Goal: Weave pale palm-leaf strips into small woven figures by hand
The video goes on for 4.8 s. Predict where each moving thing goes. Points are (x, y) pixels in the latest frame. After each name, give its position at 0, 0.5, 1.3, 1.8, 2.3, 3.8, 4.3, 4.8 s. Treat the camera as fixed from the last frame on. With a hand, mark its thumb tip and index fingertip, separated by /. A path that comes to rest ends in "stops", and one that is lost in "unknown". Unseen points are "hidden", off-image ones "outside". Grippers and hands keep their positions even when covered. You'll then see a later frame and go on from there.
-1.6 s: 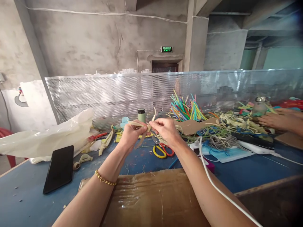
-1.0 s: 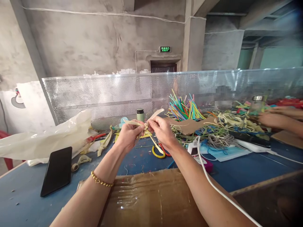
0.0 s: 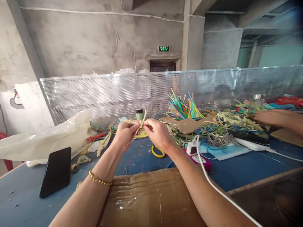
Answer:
left hand: (144, 124)/(141, 126) (143, 123)/(142, 125) (143, 127)/(142, 127) (145, 123)/(142, 128) (145, 123)/(141, 129) (140, 120)/(138, 122) (143, 122)/(141, 126) (140, 123)/(138, 125)
right hand: (145, 126)/(145, 130) (144, 122)/(145, 126) (143, 126)/(145, 130) (143, 123)/(143, 125) (146, 119)/(147, 121) (139, 126)/(140, 131) (136, 127)/(141, 136) (142, 124)/(142, 129)

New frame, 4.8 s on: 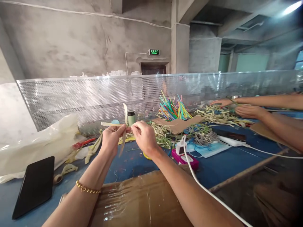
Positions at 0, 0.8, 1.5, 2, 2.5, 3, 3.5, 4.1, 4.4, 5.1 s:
pale woven palm-leaf strips: (127, 127) (135, 131) (134, 130) (135, 129) (132, 129) (134, 130) (134, 130) (132, 129) stops
left hand: (130, 125)/(128, 127) (136, 136)/(137, 138) (140, 138)/(138, 139) (140, 139)/(139, 139) (140, 135)/(138, 137) (137, 131)/(134, 133) (135, 131)/(133, 132) (135, 131)/(134, 131) (135, 130)/(133, 132) (135, 128)/(133, 131)

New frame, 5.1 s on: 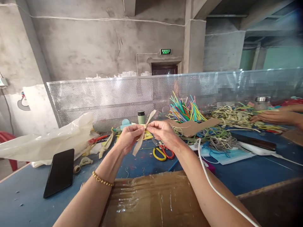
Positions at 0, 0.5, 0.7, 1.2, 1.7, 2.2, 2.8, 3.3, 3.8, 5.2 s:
pale woven palm-leaf strips: (145, 127) (144, 127) (144, 126) (147, 127) (148, 129) (147, 129) (150, 131) (148, 130) (147, 131) (147, 132)
left hand: (147, 129)/(145, 132) (146, 127)/(146, 130) (146, 125)/(144, 130) (149, 128)/(148, 131) (149, 129)/(148, 133) (148, 130)/(146, 134) (153, 133)/(151, 135) (153, 137)/(150, 137) (152, 135)/(149, 139) (149, 134)/(148, 133)
right hand: (146, 127)/(147, 130) (145, 126)/(147, 128) (144, 126)/(148, 129) (149, 123)/(151, 129) (148, 124)/(151, 130) (148, 123)/(153, 132) (148, 128)/(152, 131) (146, 127)/(149, 130) (148, 126)/(148, 131) (149, 132)/(150, 136)

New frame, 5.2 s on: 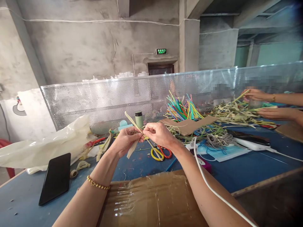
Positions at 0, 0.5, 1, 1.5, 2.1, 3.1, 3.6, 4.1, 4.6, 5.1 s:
pale woven palm-leaf strips: (142, 133) (143, 132) (143, 130) (139, 128) (141, 127) (136, 127) (139, 128) (141, 129) stops
left hand: (144, 134)/(143, 134) (144, 134)/(144, 133) (144, 131)/(144, 130) (140, 129)/(138, 128) (142, 128)/(143, 129) (138, 124)/(138, 128) (141, 128)/(142, 132) (143, 131)/(143, 134) stops
right hand: (144, 132)/(146, 136) (144, 131)/(145, 134) (151, 121)/(151, 123) (138, 132)/(141, 137) (139, 131)/(144, 138) (137, 135)/(143, 140) (145, 122)/(148, 132) (140, 125)/(143, 130) (140, 125)/(142, 132) (141, 130)/(143, 132)

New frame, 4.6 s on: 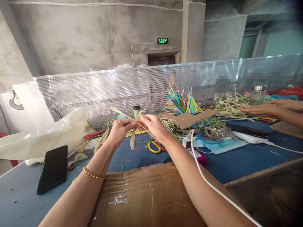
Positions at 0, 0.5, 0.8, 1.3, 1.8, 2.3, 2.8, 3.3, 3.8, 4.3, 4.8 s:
pale woven palm-leaf strips: (136, 122) (137, 123) (137, 123) (137, 123) (141, 126) (140, 124) (141, 124) (140, 125) (138, 125) (137, 124) (136, 122)
left hand: (139, 123)/(140, 126) (140, 124)/(139, 127) (140, 123)/(139, 127) (140, 124)/(138, 128) (144, 129)/(143, 134) (146, 129)/(142, 133) (142, 125)/(143, 130) (143, 125)/(142, 131) (140, 125)/(138, 128) (139, 125)/(136, 127) (139, 123)/(136, 123)
right hand: (137, 117)/(139, 124) (139, 122)/(141, 124) (138, 122)/(141, 123) (139, 119)/(143, 123) (139, 124)/(141, 127) (139, 123)/(140, 125) (140, 120)/(142, 122) (139, 122)/(141, 125) (137, 124)/(143, 129) (138, 125)/(141, 128) (136, 122)/(139, 125)

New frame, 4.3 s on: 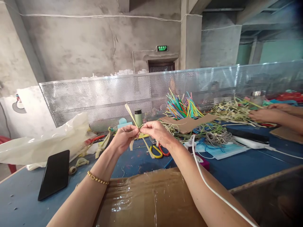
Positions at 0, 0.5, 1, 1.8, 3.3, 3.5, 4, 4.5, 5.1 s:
left hand: (141, 130)/(138, 132) (140, 128)/(138, 128) (141, 129)/(139, 129) (143, 131)/(143, 131) (139, 129)/(138, 128) (139, 129)/(137, 127) (143, 131)/(141, 132) (141, 129)/(139, 131) (145, 132)/(144, 132)
right hand: (140, 130)/(143, 133) (138, 127)/(141, 130) (141, 127)/(141, 128) (141, 125)/(144, 129) (147, 119)/(148, 125) (141, 126)/(142, 131) (141, 129)/(141, 133) (139, 126)/(144, 133) (141, 122)/(146, 129)

